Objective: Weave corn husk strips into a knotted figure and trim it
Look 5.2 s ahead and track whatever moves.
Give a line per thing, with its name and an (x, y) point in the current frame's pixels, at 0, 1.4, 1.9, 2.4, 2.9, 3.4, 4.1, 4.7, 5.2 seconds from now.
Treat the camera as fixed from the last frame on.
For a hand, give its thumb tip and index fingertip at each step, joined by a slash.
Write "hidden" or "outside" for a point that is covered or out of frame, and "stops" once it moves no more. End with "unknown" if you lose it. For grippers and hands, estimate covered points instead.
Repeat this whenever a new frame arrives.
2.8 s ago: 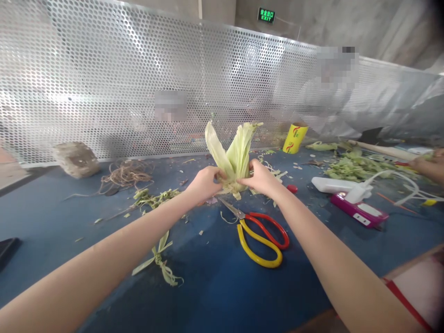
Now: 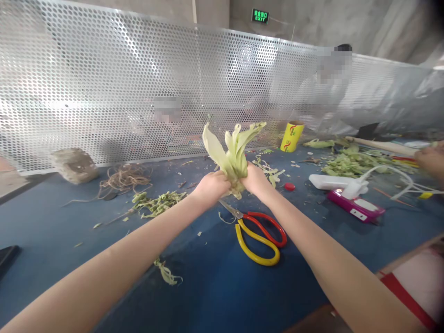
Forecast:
pale green corn husk bundle: (233, 159) (224, 159) (239, 152) (253, 152) (256, 177) stops
wide pale corn husk strip: hidden hidden hidden (208, 201) (190, 217) (173, 228) (215, 213) (184, 231) (161, 246)
right hand: (242, 178)/(237, 169) (238, 180)/(232, 172) (244, 175)/(240, 168) (261, 167)/(261, 163) (200, 194)/(207, 203) (185, 214)/(191, 222) (221, 207)/(226, 213) (192, 225)/(195, 217) (168, 229)/(165, 229)

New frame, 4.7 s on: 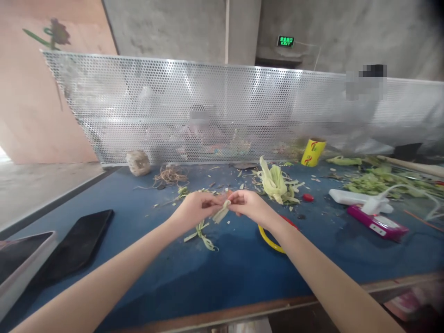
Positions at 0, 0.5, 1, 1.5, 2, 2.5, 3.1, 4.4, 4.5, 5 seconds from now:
wide pale corn husk strip: (222, 212) (208, 218) (208, 222) (207, 218) (235, 195) (249, 190) (231, 207) (212, 230) (213, 230) (210, 232)
small pale corn husk scrap: hidden hidden hidden hidden (208, 202) (237, 177) hidden hidden hidden hidden
left hand: (222, 209)/(226, 210) (208, 210)/(209, 209) (209, 212)/(208, 216) (206, 209)/(206, 212) (208, 195)/(208, 195) (238, 174)/(240, 176) (229, 203)/(230, 199) (208, 222)/(205, 220) (207, 223)/(204, 216) (207, 226)/(206, 217)
right hand: (228, 209)/(229, 204) (212, 209)/(210, 209) (214, 210)/(213, 214) (214, 208)/(214, 211) (238, 191)/(237, 190) (248, 182)/(248, 184) (227, 198)/(233, 194) (208, 220)/(211, 218) (208, 219)/(212, 219) (208, 225)/(213, 230)

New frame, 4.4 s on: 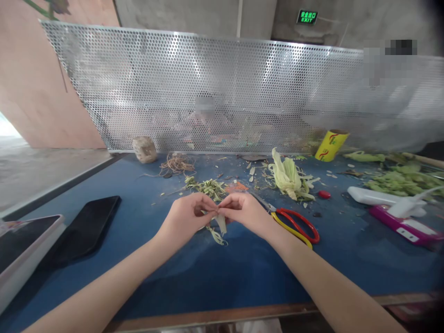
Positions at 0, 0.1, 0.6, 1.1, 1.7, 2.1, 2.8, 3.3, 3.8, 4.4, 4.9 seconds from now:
wide pale corn husk strip: (221, 222) (222, 222) (219, 225) (218, 226) (217, 224) (218, 225) (216, 220) (219, 223) (218, 218) (214, 218) (215, 215)
left hand: (218, 213)/(214, 212) (216, 214)/(213, 207) (216, 218)/(215, 209) (219, 218)/(219, 211) (221, 216)/(220, 209) (221, 216)/(219, 203) (221, 216)/(217, 206) (220, 218)/(220, 211) (220, 220)/(218, 205) (214, 220)/(219, 208) (216, 219)/(218, 200)
right hand: (217, 212)/(220, 210) (217, 210)/(221, 210) (217, 218)/(222, 223) (222, 219)/(225, 225) (219, 218)/(221, 225) (218, 214)/(221, 224) (218, 215)/(221, 222) (222, 223)/(228, 225) (217, 221)/(223, 230) (221, 218)/(220, 225) (219, 218)/(218, 222)

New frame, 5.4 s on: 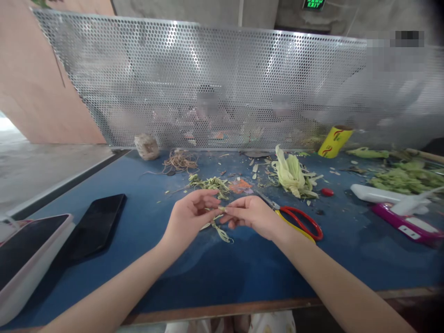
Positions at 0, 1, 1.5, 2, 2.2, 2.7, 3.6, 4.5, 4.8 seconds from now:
knotted corn husk figure: (220, 230) (226, 214) (226, 215) (221, 215) (220, 216) (220, 216) (226, 221) (216, 208) (220, 205)
wide pale corn husk strip: (221, 210) (223, 204) (226, 207) (225, 206) (226, 205) (228, 202) (226, 193) (214, 193) (214, 193)
left hand: (222, 210)/(218, 195) (217, 212)/(223, 213) (222, 212)/(215, 195) (223, 213)/(220, 188) (223, 213)/(220, 190) (220, 210)/(222, 195) (220, 203)/(216, 189) (218, 201)/(203, 181) (219, 201)/(203, 183)
right hand: (224, 210)/(222, 215) (228, 202)/(227, 204) (226, 208)/(225, 210) (228, 211)/(224, 210) (227, 209)/(225, 209) (225, 208)/(222, 208) (220, 212)/(211, 210) (218, 213)/(221, 203) (220, 209)/(225, 205)

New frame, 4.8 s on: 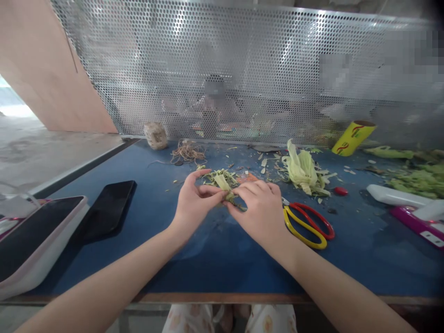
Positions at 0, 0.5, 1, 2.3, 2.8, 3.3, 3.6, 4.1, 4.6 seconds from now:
knotted corn husk figure: (229, 196) (229, 197) (229, 195) (211, 191) (170, 154) (174, 157) (183, 166) (212, 188) (211, 189)
wide pale corn husk strip: (223, 183) (221, 181) (218, 180) (201, 170) (154, 145) (162, 149) (170, 152) (200, 184) (203, 182)
thin corn husk strand: (184, 179) (184, 179) (184, 179) (184, 179) (184, 179) (195, 171) (202, 165) (206, 174) (211, 179)
left hand: (228, 192)/(212, 173) (225, 192)/(212, 176) (226, 190)/(212, 176) (203, 181)/(205, 177) (166, 153)/(169, 148) (169, 157)/(174, 154) (177, 161)/(179, 160) (203, 178)/(206, 181) (204, 180)/(210, 181)
right hand: (229, 200)/(233, 196) (229, 200)/(230, 195) (229, 201)/(228, 190) (207, 182)/(208, 184) (208, 176)/(204, 178) (180, 183)/(178, 175) (207, 160)/(204, 162) (212, 175)/(209, 176) (217, 181)/(212, 182)

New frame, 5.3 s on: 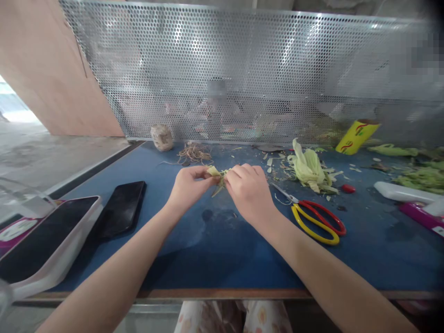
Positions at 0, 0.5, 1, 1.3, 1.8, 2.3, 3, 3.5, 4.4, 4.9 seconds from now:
knotted corn husk figure: (220, 182) (217, 182) (216, 182) (219, 182) (224, 180) (228, 180) (228, 178) (228, 179) stops
wide pale corn husk strip: (213, 172) (212, 173) (214, 176) (211, 172) (218, 179) (223, 181) (220, 176) (221, 179) (220, 177) (225, 183)
right hand: (230, 179)/(229, 186) (225, 185)/(222, 188) (222, 196)/(216, 195) (226, 182)/(222, 183) (232, 175)/(227, 175) (230, 175)/(234, 171) (235, 173)/(231, 174) (232, 173)/(229, 176) (233, 173)/(232, 176) (231, 176)/(226, 176)

